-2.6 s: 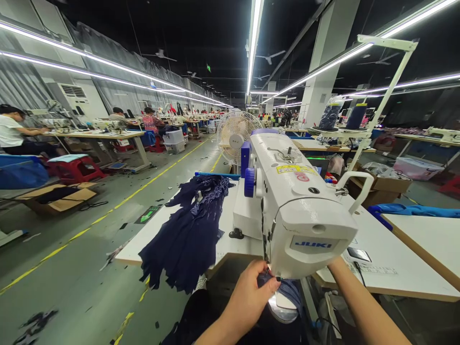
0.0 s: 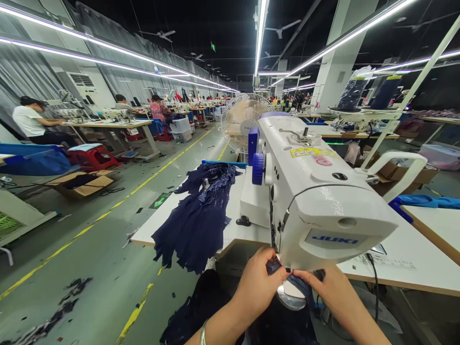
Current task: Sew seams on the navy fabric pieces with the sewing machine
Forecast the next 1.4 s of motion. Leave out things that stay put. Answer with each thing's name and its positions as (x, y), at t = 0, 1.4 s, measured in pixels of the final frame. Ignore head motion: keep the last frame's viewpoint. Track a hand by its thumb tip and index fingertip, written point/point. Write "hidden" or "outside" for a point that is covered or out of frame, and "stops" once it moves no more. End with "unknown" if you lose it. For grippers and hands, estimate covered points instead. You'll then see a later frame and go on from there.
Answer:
left hand: (288, 269)/(287, 264) (278, 260)/(277, 258)
right hand: (298, 269)/(294, 268) (308, 267)/(297, 252)

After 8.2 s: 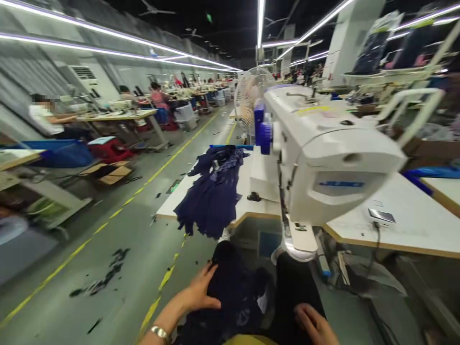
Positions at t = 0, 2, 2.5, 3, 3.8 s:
navy fabric garment piece: (291, 311) (273, 279) (273, 279) (268, 279) hidden
small bundle of navy fabric pieces: (231, 297) (219, 284) (217, 285) (212, 285) (209, 292)
left hand: (221, 306)/(219, 267) (202, 315)/(193, 272) (192, 290)/(193, 278) (169, 273)/(183, 286) (120, 271)/(119, 278)
right hand: (289, 305)/(287, 314) (307, 281)/(307, 274) (251, 276)/(248, 277) (269, 260)/(276, 268) (225, 307)/(222, 287)

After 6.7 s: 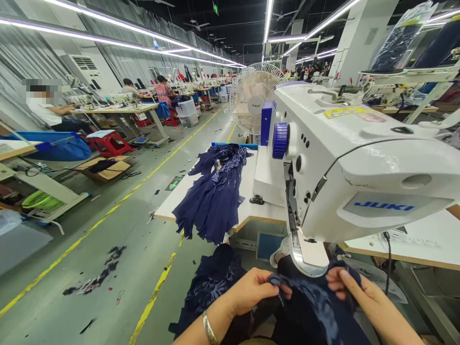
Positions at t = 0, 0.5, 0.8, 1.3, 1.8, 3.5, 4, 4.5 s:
navy fabric garment piece: (316, 307) (310, 312) (315, 306) (326, 303) (308, 306) hidden hidden (283, 238)
left hand: (279, 292)/(287, 296) (318, 314)/(321, 301) (314, 298)/(323, 310) (310, 304)/(318, 302) (303, 301)/(316, 314) unknown
right hand: (344, 272)/(332, 278) (320, 296)/(311, 298) (328, 277)/(331, 302) (361, 292)/(356, 286) (310, 322)/(300, 303) (322, 192)/(321, 190) unknown

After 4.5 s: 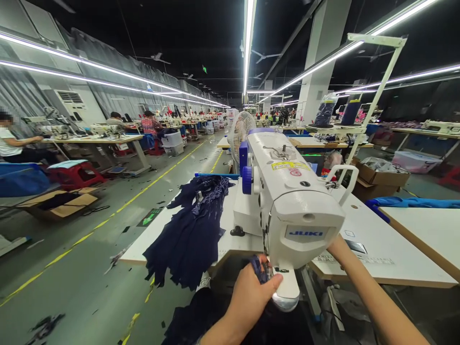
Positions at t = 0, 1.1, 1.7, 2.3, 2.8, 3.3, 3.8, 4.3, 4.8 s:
navy fabric garment piece: (260, 273) (261, 274) (261, 272) (284, 329) (288, 289) (290, 291) (291, 292) (291, 291) (277, 297)
left hand: (280, 277)/(274, 270) (281, 273)/(279, 272) (280, 272)/(279, 268) (286, 326)/(279, 316) (275, 267)/(272, 264) (274, 266)/(273, 263) (276, 265)/(273, 260) (275, 263)/(272, 260) (246, 255)/(261, 272)
right hand: (311, 223)/(309, 227) (299, 285)/(288, 275) (283, 266)/(284, 267) (304, 330)/outside (296, 268)/(292, 276) (297, 268)/(289, 271) (299, 267)/(287, 263) (299, 269)/(296, 277) (297, 273)/(295, 278)

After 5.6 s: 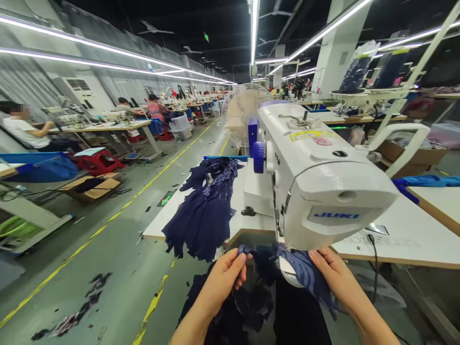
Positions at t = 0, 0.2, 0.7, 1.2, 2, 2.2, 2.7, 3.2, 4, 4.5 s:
navy fabric garment piece: (287, 270) (290, 280) (292, 314) (302, 329) (304, 264) (300, 265) (301, 268) (302, 269) (301, 271) (306, 274)
left hand: (247, 253)/(251, 261) (244, 251)/(247, 255) (242, 259)/(245, 268) (296, 323)/(293, 339) (292, 250)/(286, 239) (291, 251)/(287, 239) (289, 250)/(289, 245) (289, 251)/(290, 247) (293, 254)/(292, 246) (290, 250)/(291, 243)
right hand: (310, 251)/(307, 258) (311, 252)/(311, 261) (360, 298)/(366, 320) (323, 307)/(303, 293) (322, 200)/(321, 206) (316, 198)/(315, 202) (326, 205)/(327, 209) (312, 250)/(313, 259) (313, 263)/(303, 256) (299, 247)/(290, 232)

